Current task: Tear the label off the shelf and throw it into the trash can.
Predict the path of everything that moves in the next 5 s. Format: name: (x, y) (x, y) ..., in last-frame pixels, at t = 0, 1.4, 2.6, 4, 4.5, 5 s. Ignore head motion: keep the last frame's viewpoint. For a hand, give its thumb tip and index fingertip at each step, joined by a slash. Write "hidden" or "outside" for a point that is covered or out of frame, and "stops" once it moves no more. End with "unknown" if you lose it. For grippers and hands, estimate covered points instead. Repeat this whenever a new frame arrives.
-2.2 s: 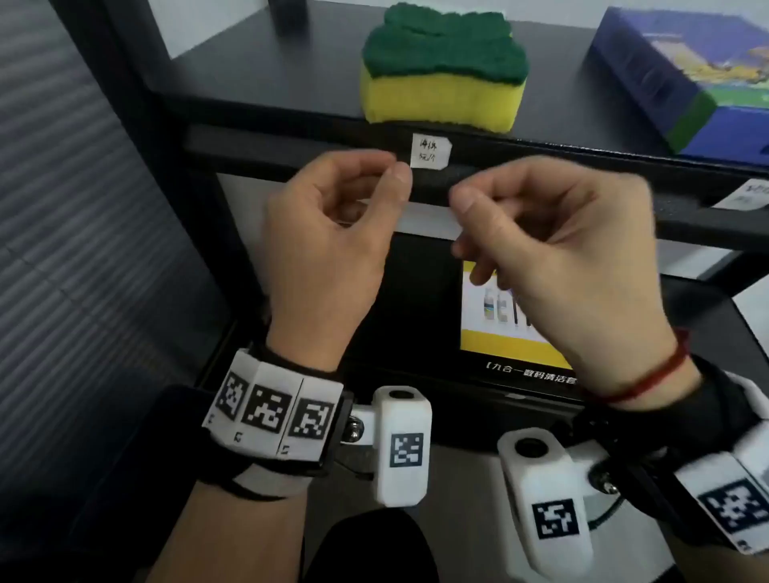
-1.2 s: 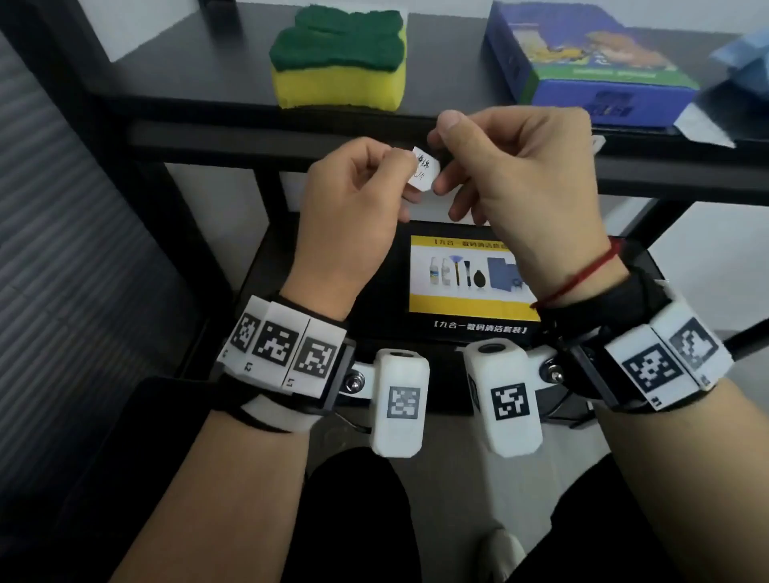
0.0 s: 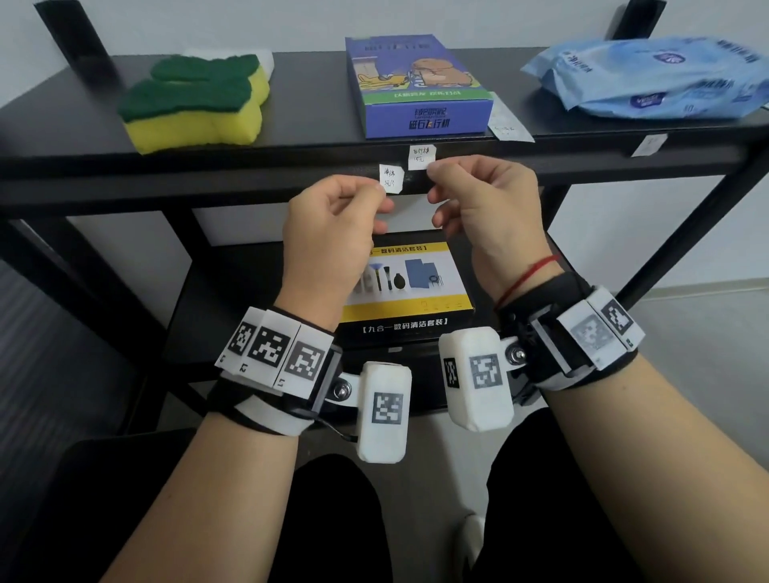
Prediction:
small white handwritten label: (390, 179) (586, 169) (385, 313) (352, 353) (234, 388) (135, 494)
small white handwritten label: (394, 349) (394, 349) (394, 349) (355, 355) hidden hidden
left hand: (374, 184)/(387, 186) (572, 171)/(584, 174) (380, 313)/(385, 317) (343, 341)/(349, 354) (227, 395)/(232, 394) (147, 487)/(136, 502)
right hand: (433, 169)/(431, 178) (653, 154)/(645, 160) (415, 331)/(417, 337) (358, 355)/(362, 361) (286, 375)/(291, 381) (200, 435)/(204, 437)

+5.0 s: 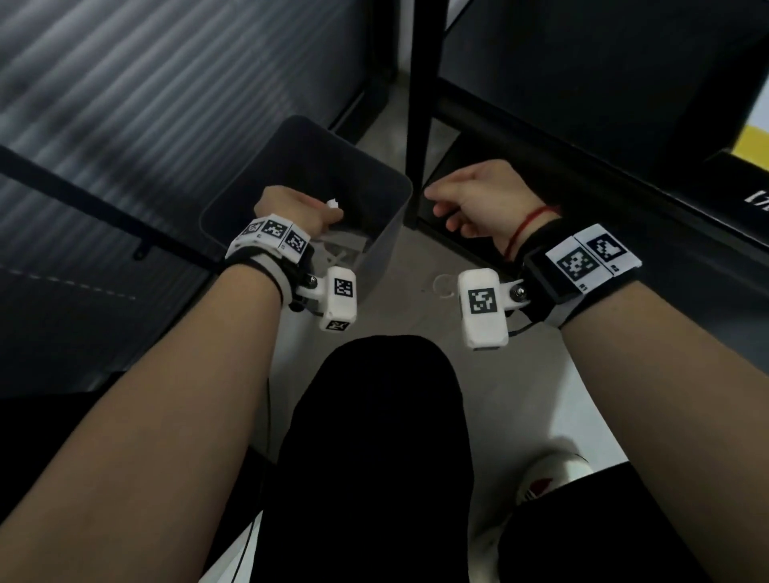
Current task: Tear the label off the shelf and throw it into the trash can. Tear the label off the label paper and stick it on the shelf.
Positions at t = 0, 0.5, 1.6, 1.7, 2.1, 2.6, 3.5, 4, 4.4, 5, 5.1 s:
left hand: (344, 206)/(329, 212) (327, 222)/(316, 219) outside unknown
right hand: (427, 189)/(426, 194) (399, 198)/(397, 202) outside outside unknown

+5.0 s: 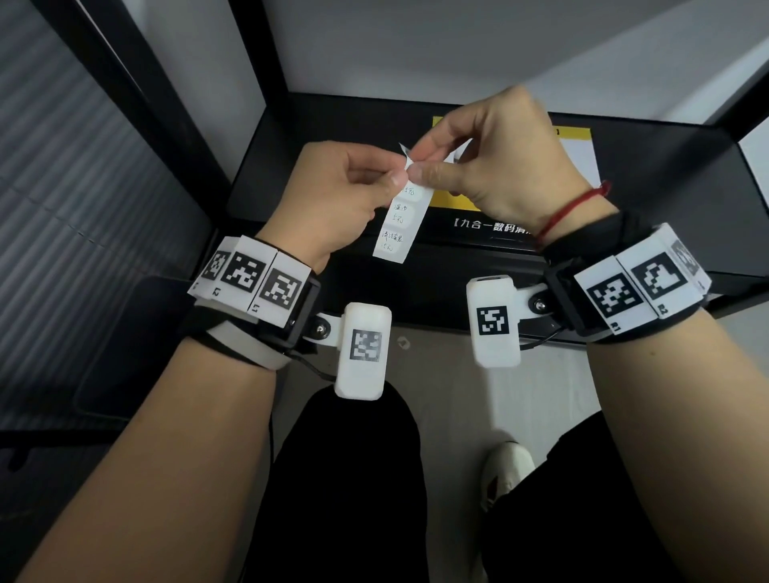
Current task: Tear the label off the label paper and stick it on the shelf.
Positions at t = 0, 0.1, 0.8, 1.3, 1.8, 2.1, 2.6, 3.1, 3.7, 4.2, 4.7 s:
white label paper strip: (405, 209) (407, 211) (397, 208) (387, 206) (389, 194) (372, 181) (297, 41) (293, 18) (302, 8) (299, 7) (296, 0)
white handwritten sticker: (408, 156) (409, 161) (393, 157) (386, 134) (389, 128) (379, 99) outside outside outside stops
left hand: (403, 172)/(408, 161) (405, 174)/(410, 162) (396, 169)/(413, 153) (389, 166)/(407, 148) (386, 160)/(407, 137) (365, 143)/(391, 128) outside outside outside outside outside
right hand: (406, 166)/(414, 157) (406, 165)/(414, 160) (398, 149)/(400, 151) (389, 147)/(388, 140) (402, 117)/(404, 125) (391, 86)/(397, 98) outside outside outside outside outside

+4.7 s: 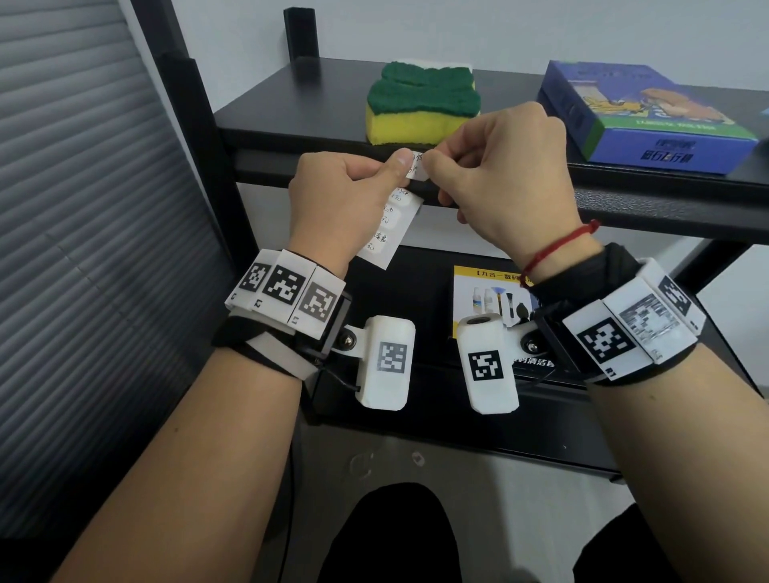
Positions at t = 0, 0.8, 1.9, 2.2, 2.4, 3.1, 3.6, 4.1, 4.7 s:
white label paper strip: (392, 227) (394, 226) (388, 226) (387, 225) (386, 228) (477, 333) (502, 340) (505, 339) (507, 324)
white handwritten sticker: hidden hidden hidden hidden hidden (489, 314) (505, 329) (508, 324) (503, 310)
left hand: (412, 148)/(404, 175) (412, 147)/(405, 176) (412, 148)/(400, 175) (411, 148)/(398, 175) (410, 157)/(401, 177) (475, 312)/(503, 302) (497, 313)/(499, 306) (500, 300)/(500, 303) (498, 291)/(498, 284)
right hand: (434, 147)/(428, 169) (459, 147)/(452, 168) (431, 148)/(448, 172) (430, 148)/(449, 172) (441, 158)/(454, 178) (502, 299)/(505, 317) (520, 307)/(530, 327) (505, 322)/(519, 300) (506, 309)/(504, 291)

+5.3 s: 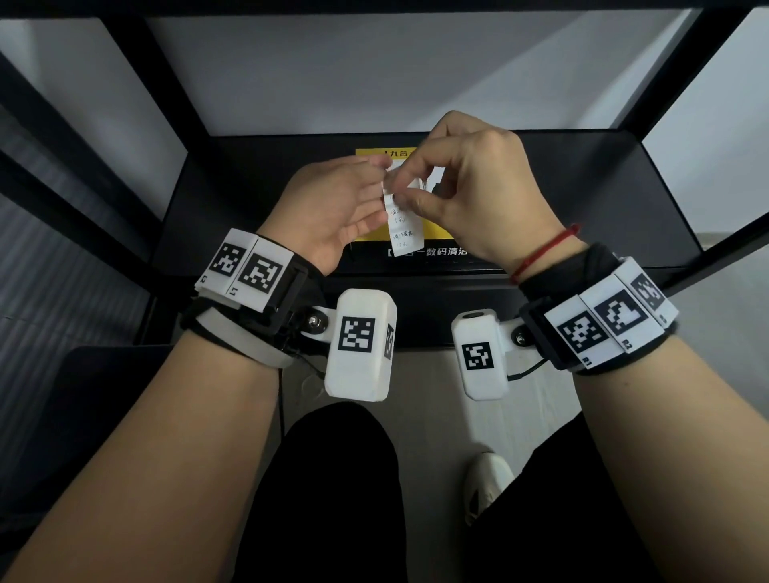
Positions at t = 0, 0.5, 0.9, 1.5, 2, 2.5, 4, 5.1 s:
white label paper strip: (405, 216) (411, 203) (492, 122) (522, 89) (514, 77) (514, 72) (503, 67) (487, 75)
white handwritten sticker: (395, 185) (421, 149) outside outside outside outside outside outside
white handwritten sticker: hidden hidden (486, 142) (513, 109) (513, 85) (510, 83) (502, 78) (480, 85)
left hand: (379, 168)/(392, 159) (405, 162)/(431, 162) outside outside outside outside outside outside
right hand: (398, 189)/(392, 177) (435, 139)/(428, 129) outside outside outside outside outside outside

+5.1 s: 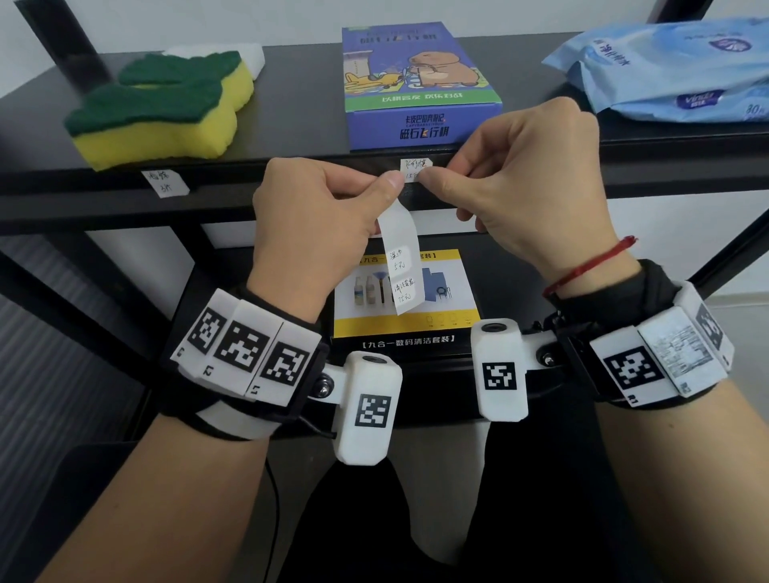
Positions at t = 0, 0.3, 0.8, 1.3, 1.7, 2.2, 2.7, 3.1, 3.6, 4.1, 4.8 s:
white label paper strip: (402, 252) (406, 256) (479, 328) (515, 294) (511, 278) (510, 275) (510, 286) (562, 303) (713, 202) (722, 187) (716, 188)
white handwritten sticker: (399, 258) (403, 262) (476, 334) (513, 305) (510, 289) (509, 273) (526, 261) (666, 210) (734, 156) stops
left hand: (403, 165)/(396, 190) (409, 169)/(404, 192) (472, 280)/(474, 275) (500, 262)/(477, 259) (506, 263)/(502, 268) (504, 249)/(500, 248) (508, 259)/(500, 247) (588, 267)/(605, 273) (712, 191)/(728, 185) (717, 181)/(732, 167) (717, 177)/(727, 160)
right hand: (420, 160)/(448, 189) (426, 168)/(453, 195) (471, 267)/(495, 297) (512, 280)/(527, 295) (513, 292)/(531, 273) (510, 277)/(513, 258) (537, 259)/(540, 256) (682, 203)/(687, 195) (745, 149)/outside (746, 146)/outside (747, 143)/outside

